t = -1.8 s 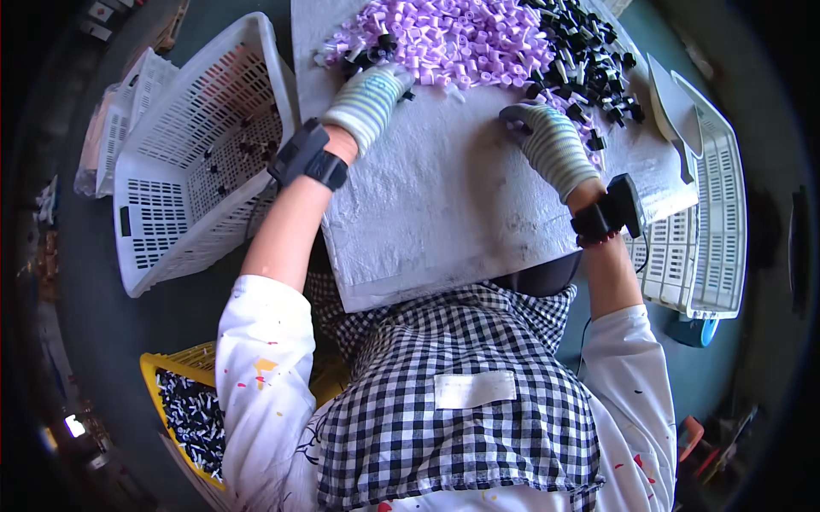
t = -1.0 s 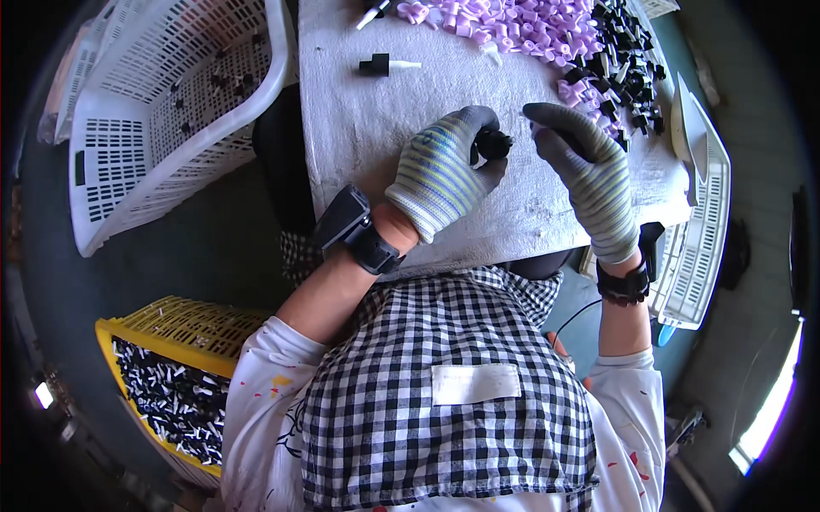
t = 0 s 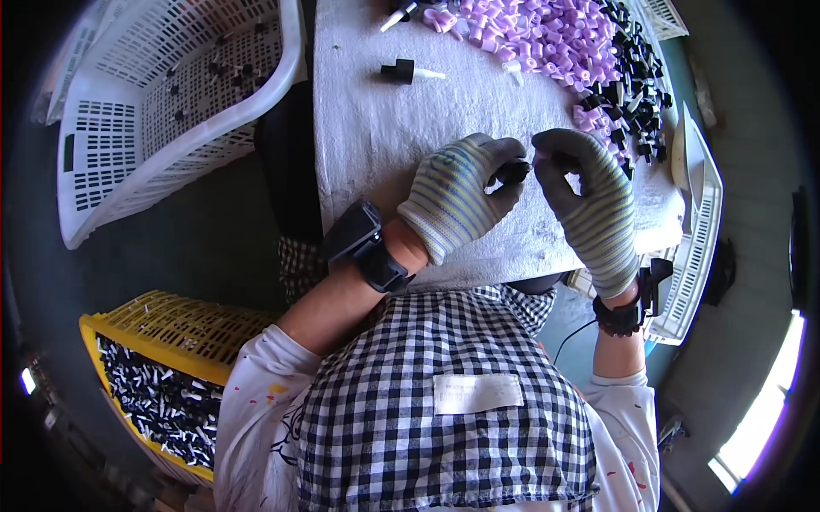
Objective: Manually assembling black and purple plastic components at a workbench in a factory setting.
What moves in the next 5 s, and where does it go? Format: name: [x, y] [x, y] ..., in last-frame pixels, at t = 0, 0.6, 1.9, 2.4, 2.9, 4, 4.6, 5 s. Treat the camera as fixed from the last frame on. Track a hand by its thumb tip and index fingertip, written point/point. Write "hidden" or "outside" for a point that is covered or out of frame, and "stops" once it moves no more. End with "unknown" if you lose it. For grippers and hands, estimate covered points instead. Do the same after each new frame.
black pump body with white stem: [512, 172] [511, 173] [497, 162] [420, 114] hidden hidden hidden hidden
purple pump head: [541, 156] [535, 167] hidden [443, 97] hidden hidden hidden hidden
black pump body with white stem: [406, 72] [406, 72] [406, 72] [406, 72] [406, 72] [497, 150] [509, 160] [510, 160]
left hand: [516, 182]/[521, 155] [517, 183]/[517, 155] [519, 180]/[512, 151] [432, 125]/[422, 91] [402, 80]/[398, 45] [489, 160]/[489, 141] [520, 179]/[517, 151] [521, 175]/[513, 148]
right hand: [545, 165]/[541, 140] [539, 178]/[532, 153] [499, 66]/[486, 72] [602, 158]/[603, 138] [571, 116]/[575, 113] [561, 179]/[556, 157] [542, 162]/[531, 138] [536, 165]/[520, 142]

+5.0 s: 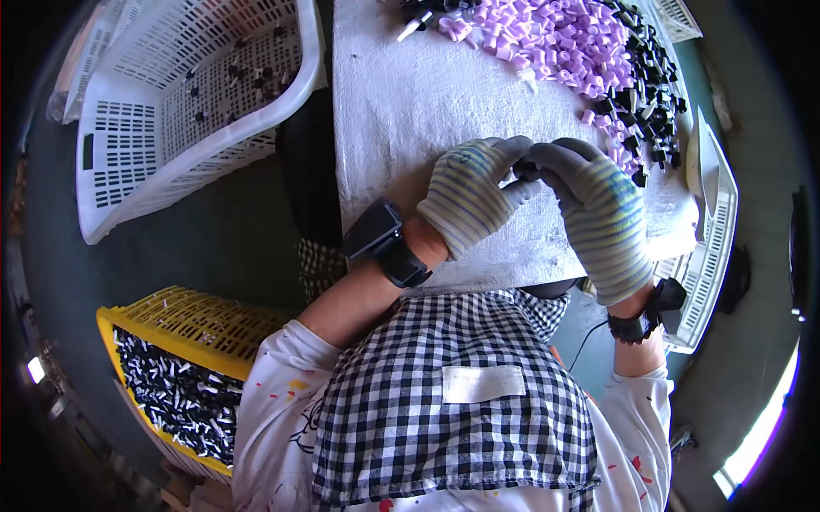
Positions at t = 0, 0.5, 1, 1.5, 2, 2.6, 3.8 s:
black pump body with white stem: [525, 168] [538, 166] [485, 148] [418, 130] [343, 118] [274, 86] hidden
purple pump head: [553, 166] [562, 165] [510, 136] [443, 107] [369, 84] [287, 64] hidden
left hand: [536, 183]/[529, 156] [540, 181]/[538, 152] [549, 198]/[528, 183] [553, 176]/[545, 154] [378, 112]/[364, 99] [290, 86]/[271, 75] [379, 108]/[368, 56]
right hand: [550, 173]/[535, 150] [565, 131]/[557, 125] [529, 115]/[531, 152] [544, 83]/[524, 96] [607, 189]/[615, 167] [556, 172]/[560, 150] [570, 181]/[581, 146]

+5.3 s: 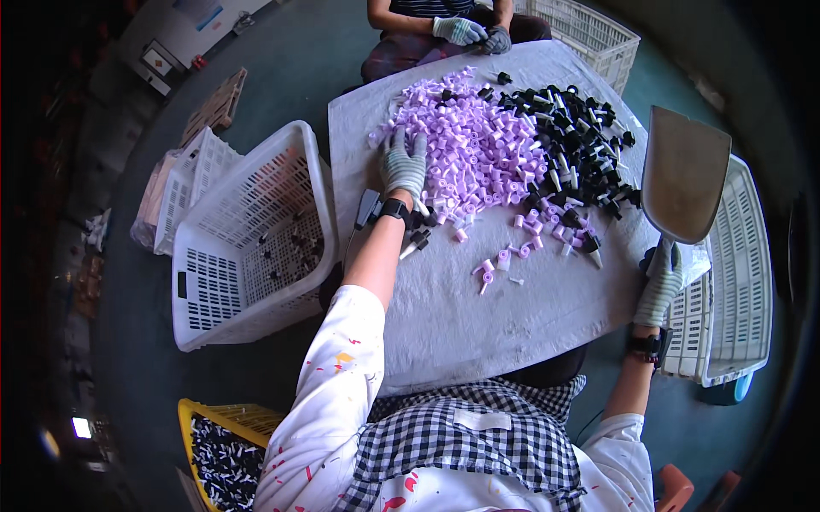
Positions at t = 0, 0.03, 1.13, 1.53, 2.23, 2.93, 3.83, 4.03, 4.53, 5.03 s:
beige plastic scoop: [684, 179] [685, 180] [675, 179] [681, 163] [259, 492] [252, 504] outside outside [258, 507] [241, 511]
scoopful of black pump bodies: hidden hidden hidden hidden hidden hidden outside outside [273, 496] [246, 507]
left hand: [424, 137]/[402, 128] [428, 135]/[407, 126] [464, 232]/[459, 196] [410, 221]/[390, 190] [244, 489]/[254, 491] [279, 488]/[270, 492] [238, 440]/[234, 442] [248, 455]/[251, 456] [275, 468]/[275, 468] [231, 482]/[223, 480]
right hand: [669, 235]/[657, 249] [669, 236]/[657, 249] [661, 232]/[650, 241] [665, 227]/[654, 232] [294, 438]/[323, 426] [299, 474]/[310, 464] [296, 477]/[319, 483] [296, 479]/[317, 479] [305, 477]/[325, 478] [294, 478]/[314, 478]

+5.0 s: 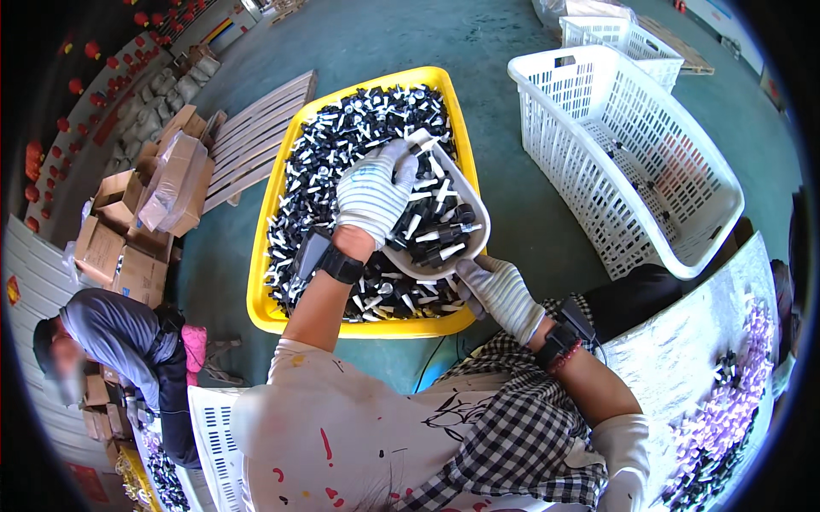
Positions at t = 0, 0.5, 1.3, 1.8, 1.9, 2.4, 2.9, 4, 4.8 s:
beige plastic scoop: [438, 215] [493, 202] [719, 314] [747, 339] [750, 342] hidden hidden hidden hidden
scoopful of black pump bodies: [433, 215] [489, 206] [752, 352] [763, 403] [758, 406] [758, 406] [748, 374] [731, 352] [731, 352]
left hand: [412, 161]/[402, 145] [424, 125]/[416, 99] [718, 248]/[719, 252] [709, 298]/[722, 287] [703, 303]/[718, 295] [723, 340]/[733, 313] [658, 417]/[696, 411] [714, 314]/[723, 285] [684, 364]/[703, 365]
right hand: [461, 259]/[459, 281] [527, 272]/[512, 287] [693, 362]/[679, 349] [716, 383]/[719, 356] [718, 386]/[724, 357] [726, 463]/[738, 424] unknown

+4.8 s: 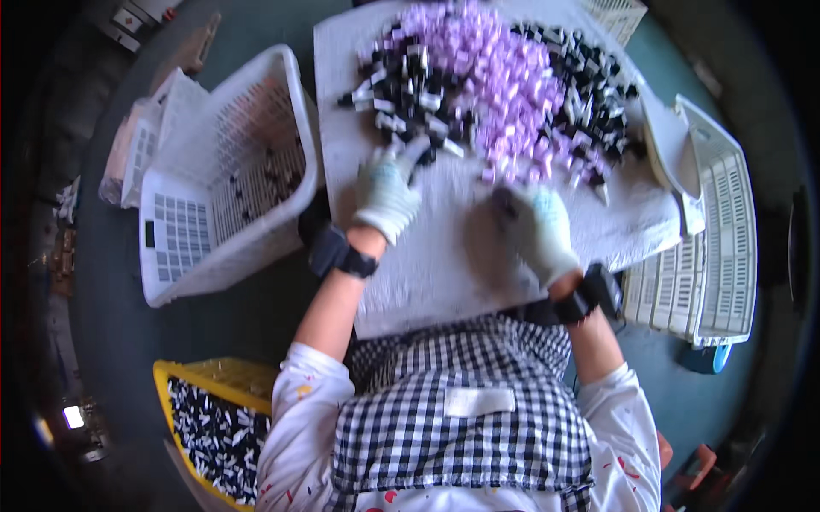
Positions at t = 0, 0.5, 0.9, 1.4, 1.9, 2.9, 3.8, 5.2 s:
black pump body with white stem: hidden [433, 175] [437, 178] [442, 185] [456, 214] [467, 229] [475, 239] hidden
purple pump head: hidden hidden hidden hidden [515, 227] [531, 226] [515, 248] hidden
left hand: [420, 172]/[427, 142] [444, 175]/[433, 154] [419, 201]/[453, 183] [435, 196]/[447, 165] [457, 227]/[457, 196] [479, 241]/[468, 206] [483, 249]/[476, 210] [489, 247]/[487, 229]
right hand: [507, 206]/[503, 195] [508, 227]/[507, 220] [509, 228]/[512, 216] [511, 220]/[514, 211] [531, 219]/[534, 210] [540, 219]/[542, 210] [514, 261]/[514, 245] [422, 194]/[459, 218]

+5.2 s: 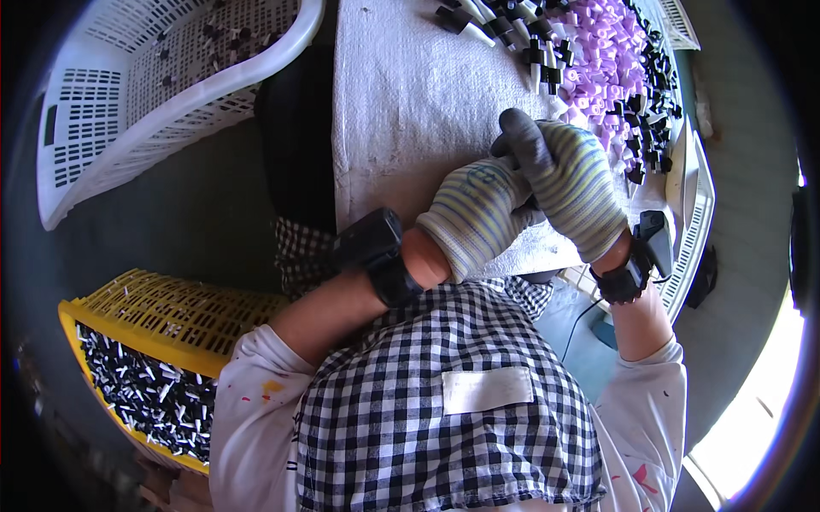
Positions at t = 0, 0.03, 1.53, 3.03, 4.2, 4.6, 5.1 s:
black pump body with white stem: hidden hidden hidden [501, 143] [527, 159] [534, 155] hidden
left hand: [536, 207]/[537, 184] [537, 207]/[537, 187] [542, 67]/[516, 44] [513, 159]/[518, 127] [538, 177]/[529, 146] [540, 173]/[533, 141] [522, 182]/[505, 172]
right hand: [503, 121]/[510, 159] [499, 119]/[508, 158] [565, 149]/[573, 129] [576, 171]/[585, 143] [562, 173]/[550, 139] [573, 99]/[561, 82] [479, 70]/[499, 112]

